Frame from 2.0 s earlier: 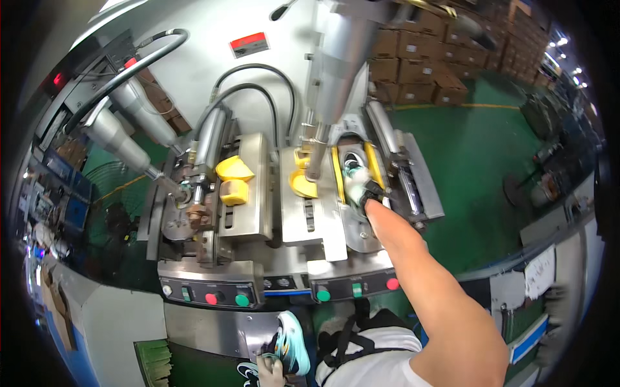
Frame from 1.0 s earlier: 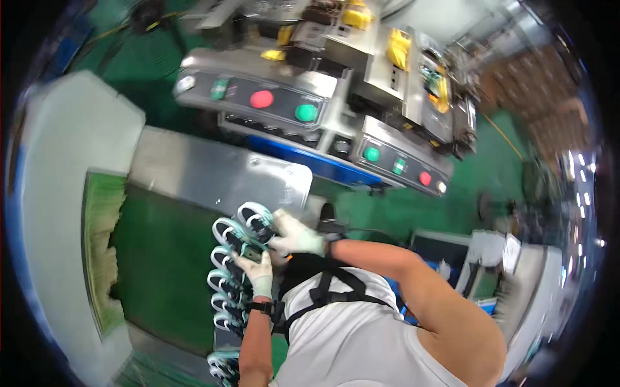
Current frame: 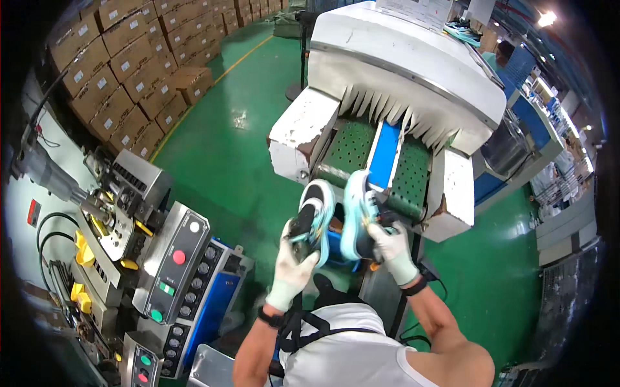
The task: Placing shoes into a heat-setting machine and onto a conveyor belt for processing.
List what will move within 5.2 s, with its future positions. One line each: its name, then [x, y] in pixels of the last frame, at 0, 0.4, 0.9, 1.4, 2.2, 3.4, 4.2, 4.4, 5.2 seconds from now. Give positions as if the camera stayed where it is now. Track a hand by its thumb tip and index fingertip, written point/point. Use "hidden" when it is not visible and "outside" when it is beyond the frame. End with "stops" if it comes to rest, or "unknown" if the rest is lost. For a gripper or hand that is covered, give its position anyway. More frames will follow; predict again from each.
black and turquoise sneaker: [360, 217] [406, 172] [402, 151] stops
black and turquoise sneaker: [313, 221] [357, 152] [358, 143] stops
left hand: [317, 253]/[295, 222] [358, 168]/[348, 142] [264, 351]/[256, 348] [311, 364]/[306, 363] [272, 343]/[270, 342] [259, 336]/[259, 334] [259, 350]/[254, 349] outside outside
right hand: [369, 226]/[372, 216] [401, 171]/[417, 166] [350, 168]/[352, 145] [359, 162]/[364, 137] [360, 163]/[364, 137] [366, 159]/[379, 138] [270, 266]/[268, 261] [259, 284]/[257, 278] [279, 272]/[285, 263]

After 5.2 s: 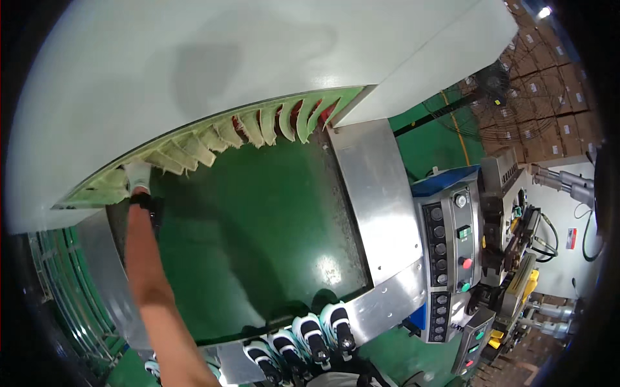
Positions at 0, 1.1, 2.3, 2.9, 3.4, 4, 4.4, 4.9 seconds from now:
black and turquoise sneaker: [521, 337] [521, 337] [521, 337] [496, 298] [506, 327] [406, 322] [345, 309] [375, 313]
black and turquoise sneaker: hidden [266, 283] [476, 374] [463, 383] [480, 363] [491, 292] [505, 310] [505, 310]
left hand: [132, 164]/[130, 160] [258, 275]/[252, 261] [496, 334]/[504, 323] [487, 295]/[492, 285] [497, 321]/[498, 313] [381, 321]/[382, 306] [335, 313]/[334, 303] [345, 344]/[333, 330]
right hand: [403, 385]/outside [358, 328]/[355, 314] [465, 382]/[464, 371] outside/[448, 382] [471, 367]/[472, 360] [490, 285]/[487, 290] [483, 312]/[496, 308] [419, 330]/[438, 312]

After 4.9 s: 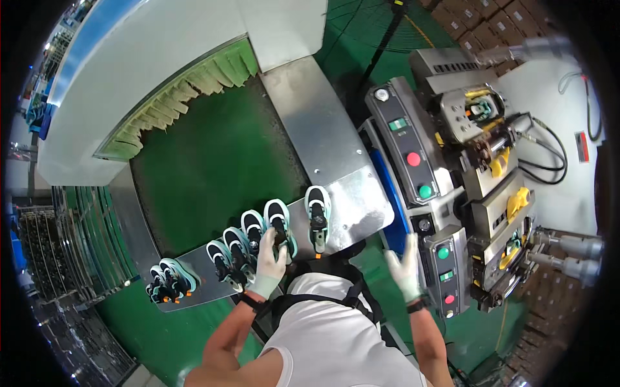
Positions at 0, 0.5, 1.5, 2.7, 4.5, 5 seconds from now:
black and turquoise sneaker: [318, 219] [317, 210] outside hidden hidden hidden
black and turquoise sneaker: [280, 228] [288, 211] outside hidden hidden hidden
left hand: [287, 249]/[273, 229] [296, 232]/[284, 214] outside [250, 207]/[247, 200] [169, 158]/[164, 150] [283, 199]/[284, 190]
right hand: [387, 255]/[409, 234] [315, 224]/[325, 217] outside [388, 273]/[398, 261] [262, 188]/[266, 167] [290, 214]/[300, 182]

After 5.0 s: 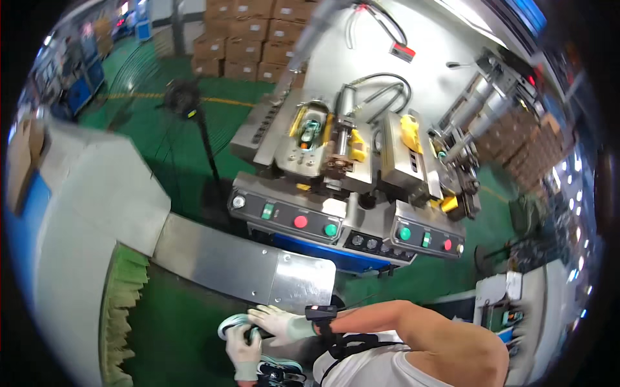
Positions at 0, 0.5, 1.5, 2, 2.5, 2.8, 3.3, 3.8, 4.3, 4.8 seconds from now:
black and turquoise sneaker: [441, 151] [441, 151] [441, 151] [441, 151] [441, 151] [441, 151] [441, 151] [441, 151] [417, 175] [423, 171]
black and turquoise sneaker: [242, 328] [412, 232] [446, 248] [412, 254] [401, 255] [402, 257] [402, 257] [435, 237] [464, 248] [463, 240]
left hand: [255, 334]/[249, 329] [337, 207]/[338, 186] [363, 268]/[361, 255] [386, 254]/[368, 239] [378, 260]/[365, 243] [387, 272]/[367, 245] [389, 278]/[367, 246] [416, 240]/[401, 214] [412, 179]/[400, 170] [413, 174]/[408, 172]
right hand: [270, 337]/[251, 313] [414, 242]/[395, 233] [456, 266]/[440, 256] [415, 268]/[398, 254] [401, 272]/[385, 258] [401, 273]/[387, 261] [404, 270]/[387, 263] [432, 254]/[417, 244] [457, 265]/[450, 258] [460, 255]/[456, 247]

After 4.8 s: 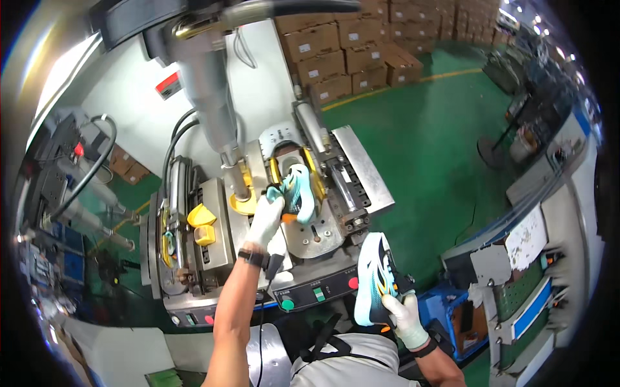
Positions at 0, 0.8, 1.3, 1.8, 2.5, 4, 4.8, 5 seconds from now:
black and turquoise sneaker: [297, 193] [265, 374] [258, 375] [264, 375] [321, 360] hidden hidden hidden
black and turquoise sneaker: hidden outside outside outside [305, 338] hidden hidden hidden
black and turquoise sneaker: [377, 282] [322, 170] [297, 181] stops
left hand: [293, 200]/[292, 197] [282, 382]/[267, 382] [290, 370]/[280, 373] outside [311, 359]/[298, 344] [254, 380]/[252, 378] [183, 381]/[179, 382] [186, 386]/[182, 386]
right hand: [388, 295]/[388, 275] [307, 178]/[314, 178] [308, 300]/[286, 281] [293, 369]/[282, 356] [331, 355]/[335, 350] [335, 342]/[332, 331] [397, 342]/[408, 332] [389, 342]/[399, 333]

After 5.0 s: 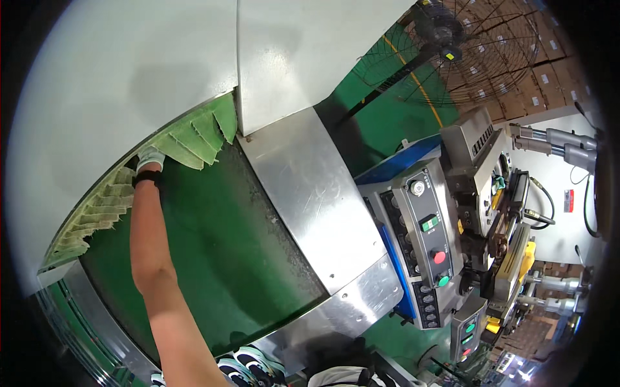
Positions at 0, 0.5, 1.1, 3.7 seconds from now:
black and turquoise sneaker: hidden [254, 269] [469, 320] [510, 196]
black and turquoise sneaker: [499, 184] [499, 184] [499, 184] [308, 341]
left hand: [160, 141]/[154, 132] [253, 275]/[240, 262] [485, 299]/[499, 274] [309, 325]/[285, 313]
right hand: [408, 380]/[409, 379] [383, 328]/[381, 321] [472, 325]/[454, 309] [438, 272]/[452, 250]

